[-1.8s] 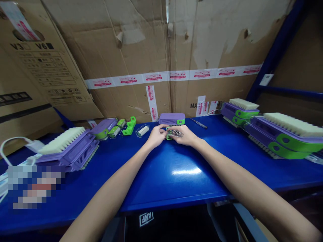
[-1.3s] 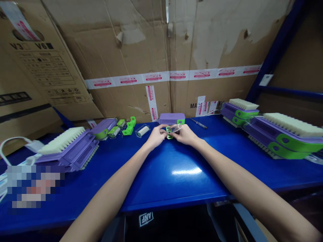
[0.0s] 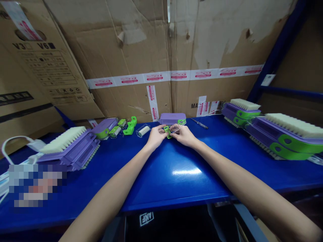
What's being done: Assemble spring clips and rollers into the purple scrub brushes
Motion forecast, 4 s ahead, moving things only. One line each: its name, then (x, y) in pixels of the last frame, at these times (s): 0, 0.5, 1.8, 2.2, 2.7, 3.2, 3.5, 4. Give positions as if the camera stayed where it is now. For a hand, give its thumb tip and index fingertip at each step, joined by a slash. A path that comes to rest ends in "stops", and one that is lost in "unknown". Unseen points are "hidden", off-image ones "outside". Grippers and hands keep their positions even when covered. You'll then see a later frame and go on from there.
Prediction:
left hand: (171, 134)/(168, 125) (167, 134)/(167, 125) (167, 135)/(172, 129) (169, 135)/(173, 128) (171, 137)/(175, 128) (174, 137)/(174, 129) (174, 138)/(174, 130) (173, 140)/(175, 131)

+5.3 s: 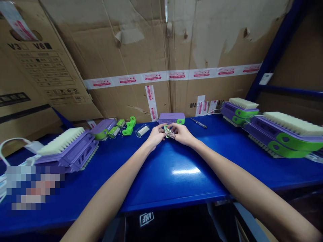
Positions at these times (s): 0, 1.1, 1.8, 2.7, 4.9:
left hand: (169, 135)/(168, 124) (171, 135)/(169, 123) (172, 135)/(169, 125) (167, 133)/(166, 132) (165, 134)/(162, 135)
right hand: (169, 134)/(166, 129) (168, 131)/(168, 126) (168, 129)/(168, 127) (168, 131)/(168, 124) (169, 127)/(158, 118)

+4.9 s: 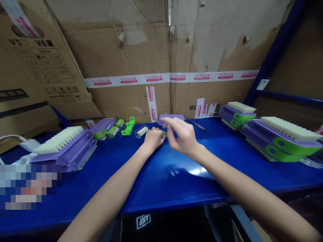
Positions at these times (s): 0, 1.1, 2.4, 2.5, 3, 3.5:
green clip with metal spring: (163, 133) (160, 132) (143, 122) (145, 123) (158, 122) (158, 126)
purple scrub brush: (171, 119) (179, 124) (178, 122) (178, 123) (175, 123) (174, 125)
left hand: (165, 135)/(161, 136) (162, 133)/(159, 131) (145, 123)/(146, 120) (148, 124)/(148, 120) (160, 123)/(160, 120) (159, 126)/(157, 122)
right hand: (170, 129)/(159, 119) (181, 130)/(183, 117) (181, 130)/(179, 113) (180, 131)/(178, 114) (178, 132)/(176, 114) (177, 133)/(174, 116)

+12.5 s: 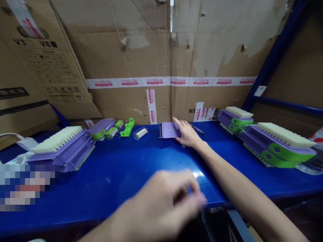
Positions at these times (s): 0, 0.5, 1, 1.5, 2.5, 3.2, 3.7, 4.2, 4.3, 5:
white roller in green holder: (141, 133) (144, 131) (142, 126) (143, 127) (157, 134) (154, 133) (156, 132) stops
left hand: (189, 171)/(188, 179) (146, 132)/(142, 128) (143, 121)/(145, 123) (145, 127)/(143, 126) (162, 130)/(158, 127) (157, 130)/(156, 127) (159, 131)/(156, 127) (158, 131)/(158, 127) (158, 131)/(158, 127) (162, 136)/(158, 129)
right hand: (177, 136)/(173, 117) (177, 136)/(173, 117) (176, 136)/(173, 117) (176, 136)/(172, 117) (170, 136)/(172, 118) (172, 138)/(171, 124) (172, 138)/(171, 120) (172, 136)/(173, 120) stops

